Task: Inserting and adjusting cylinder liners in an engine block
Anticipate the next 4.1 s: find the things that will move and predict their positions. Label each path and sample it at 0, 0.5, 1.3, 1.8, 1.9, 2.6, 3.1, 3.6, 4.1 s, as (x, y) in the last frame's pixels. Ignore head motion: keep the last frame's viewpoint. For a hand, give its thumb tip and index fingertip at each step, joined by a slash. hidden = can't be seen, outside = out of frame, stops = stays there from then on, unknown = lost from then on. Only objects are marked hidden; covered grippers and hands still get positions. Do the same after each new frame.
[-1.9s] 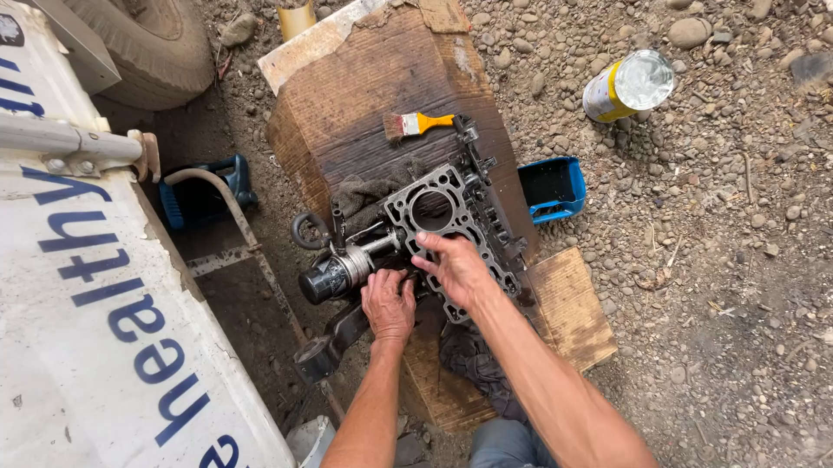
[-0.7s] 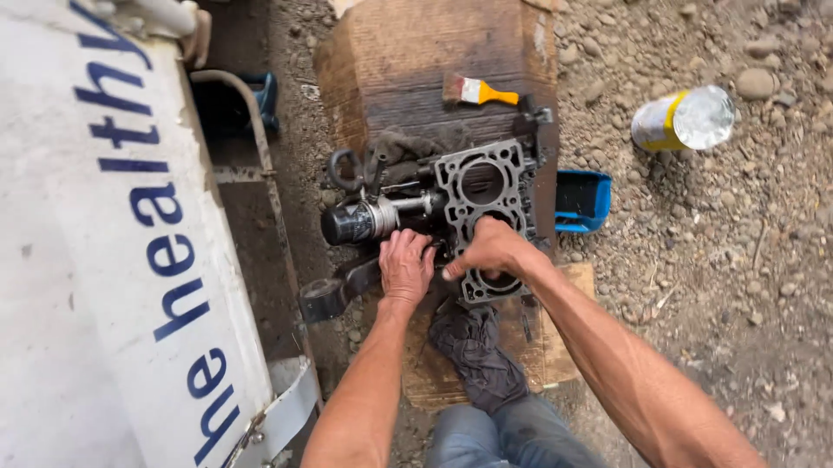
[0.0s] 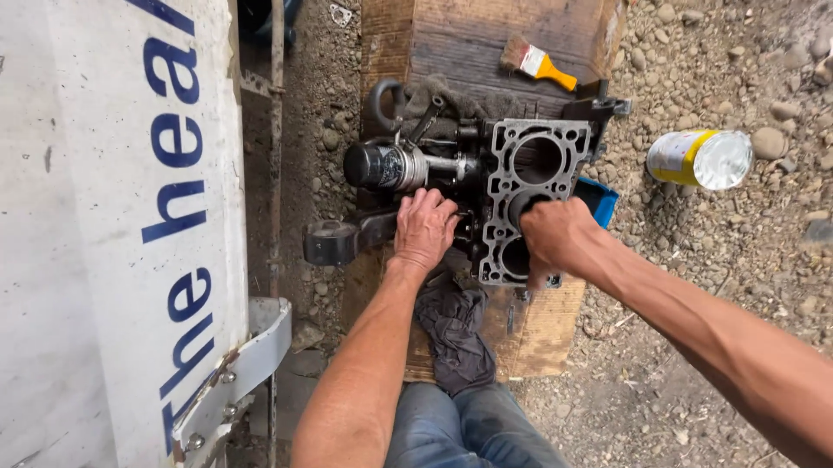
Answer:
rolled gray sandpaper sleeve: (527, 209) (533, 211) (529, 210) (531, 201) (532, 200) (536, 198) (533, 194) stops
right hand: (541, 290)/(546, 245) (555, 298)/(560, 246) (526, 297)/(556, 250) (496, 288)/(528, 241) (482, 273)/(516, 221) (580, 143)/(532, 174) (593, 133)/(532, 175) (563, 125)/(529, 168) (593, 139)/(522, 174)

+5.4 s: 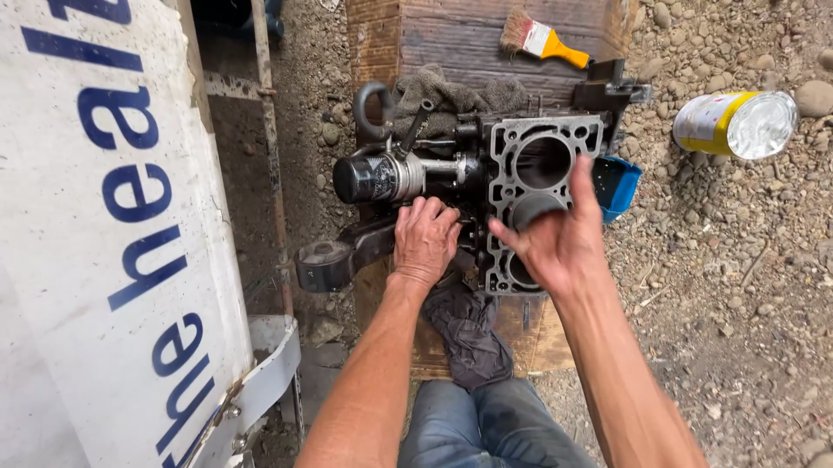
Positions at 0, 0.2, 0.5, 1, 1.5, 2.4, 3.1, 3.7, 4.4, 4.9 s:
rolled gray sandpaper sleeve: (535, 209) (536, 209) (539, 209) (545, 205) (555, 212) (550, 204) (546, 207) (539, 205) (528, 204) (535, 208)
right hand: (598, 147)/(545, 190) (603, 158)/(546, 188) (637, 163)/(550, 192) (634, 182)/(576, 156) (684, 180)/(561, 191) (639, 176)/(561, 192) (652, 174)/(537, 164) (536, 268)/(526, 244) (505, 281)/(545, 233) (542, 284)/(567, 258)

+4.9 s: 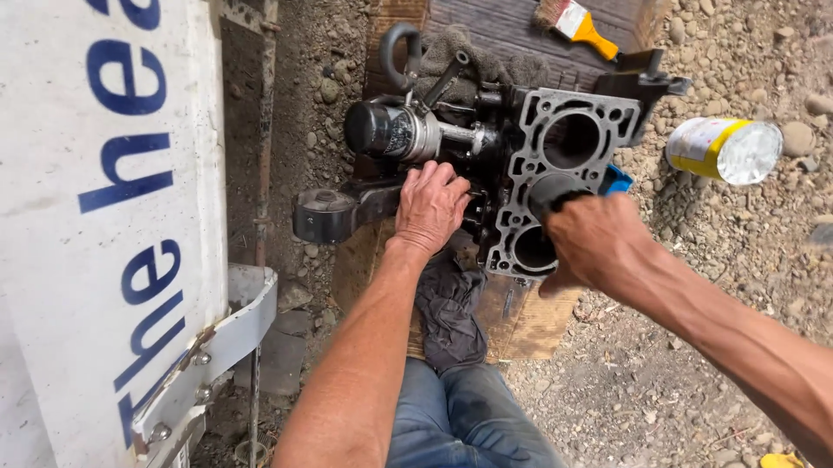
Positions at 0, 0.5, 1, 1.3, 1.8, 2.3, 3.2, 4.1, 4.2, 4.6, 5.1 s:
right hand: (551, 271)/(579, 249) (496, 281)/(545, 231) (501, 284)/(549, 248) (507, 269)/(549, 242) (516, 301)/(559, 227) (563, 281)/(575, 224) (618, 228)/(616, 228) (494, 223)/(525, 201) (497, 199)/(523, 193) (516, 193)/(514, 204) (585, 158)/(576, 162)

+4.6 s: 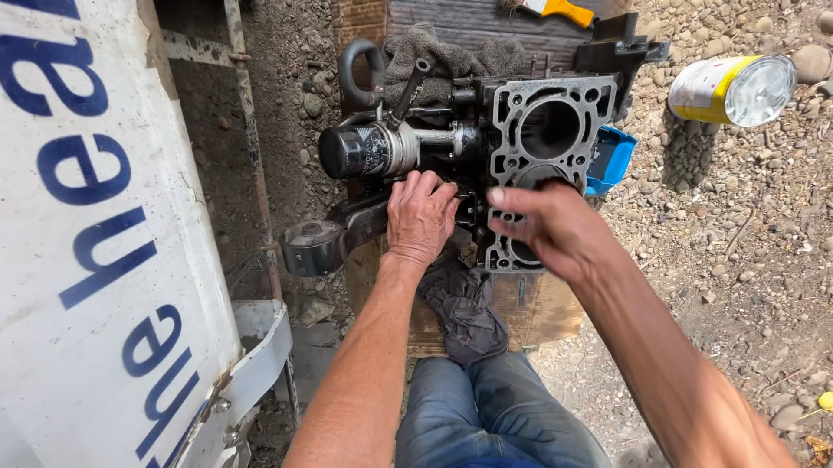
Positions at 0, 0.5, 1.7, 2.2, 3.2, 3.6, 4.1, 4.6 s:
rolled gray sandpaper sleeve: (540, 178) (537, 189) (524, 190) (536, 194) (532, 182) (542, 190) (575, 210) (602, 264)
right hand: (492, 199)/(495, 207) (551, 159)/(544, 163) (517, 133)/(497, 144) (586, 147)/(517, 152) (601, 122)/(516, 128) (610, 167)/(539, 144) (649, 212)/(583, 190) (623, 298)/(592, 235)

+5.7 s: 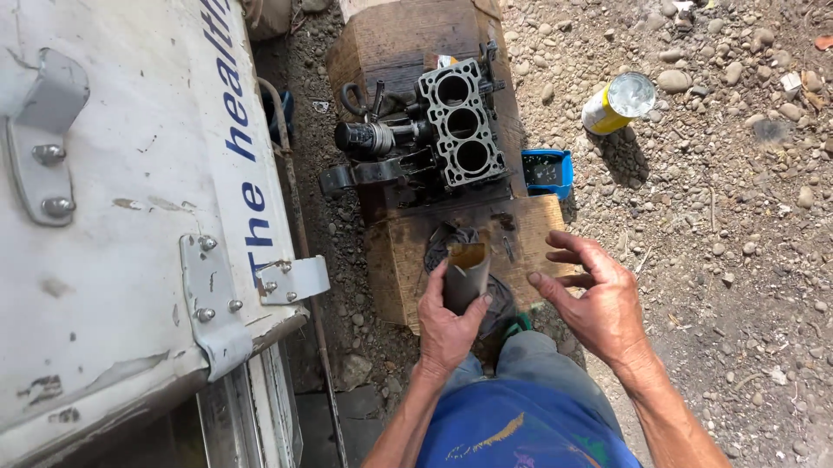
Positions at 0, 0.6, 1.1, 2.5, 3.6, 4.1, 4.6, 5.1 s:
rolled gray sandpaper sleeve: (466, 277) (538, 313) (562, 313) (473, 119) (472, 88) (477, 73) (476, 74) (473, 88)
left hand: (495, 296)/(458, 255) (561, 313)/(533, 284) (539, 309)/(522, 274) (481, 113)/(483, 118) (467, 92)/(464, 89) (467, 72)/(464, 65) (465, 74)/(461, 64) (475, 79)/(466, 72)
right hand: (529, 278)/(550, 234) (553, 325)/(546, 273) (571, 340)/(547, 288) (472, 136)/(470, 97) (504, 106)/(505, 126) (504, 99)/(501, 124) (464, 114)/(498, 94) (466, 110)/(483, 88)

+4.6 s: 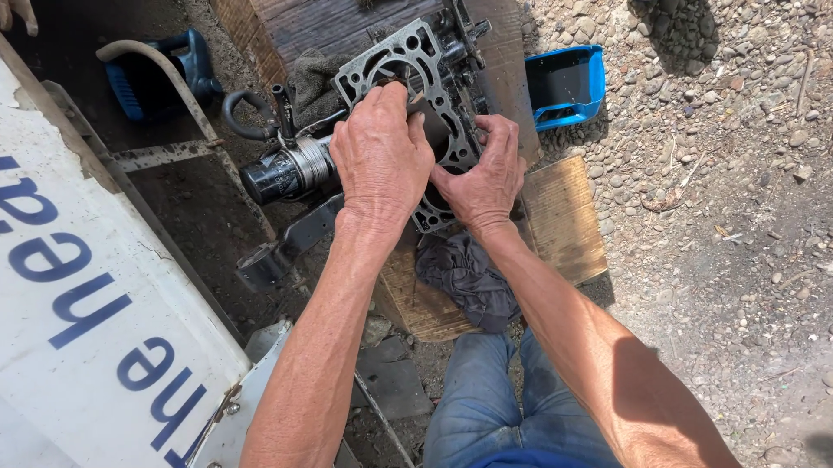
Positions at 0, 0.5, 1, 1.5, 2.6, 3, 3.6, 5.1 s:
left hand: (413, 124)/(402, 116) (430, 139)/(413, 129) (437, 187)/(438, 145) (457, 181)/(447, 150) (438, 169)/(436, 168) (440, 159)/(439, 162) (447, 162)/(450, 167) (450, 155)/(451, 164)
right hand: (427, 157)/(476, 119) (428, 149)/(450, 118) (496, 133)/(494, 121) (496, 114)/(494, 126) (495, 104)/(490, 134) (497, 104)/(489, 134) (499, 108)/(488, 137) (499, 116)/(490, 141)

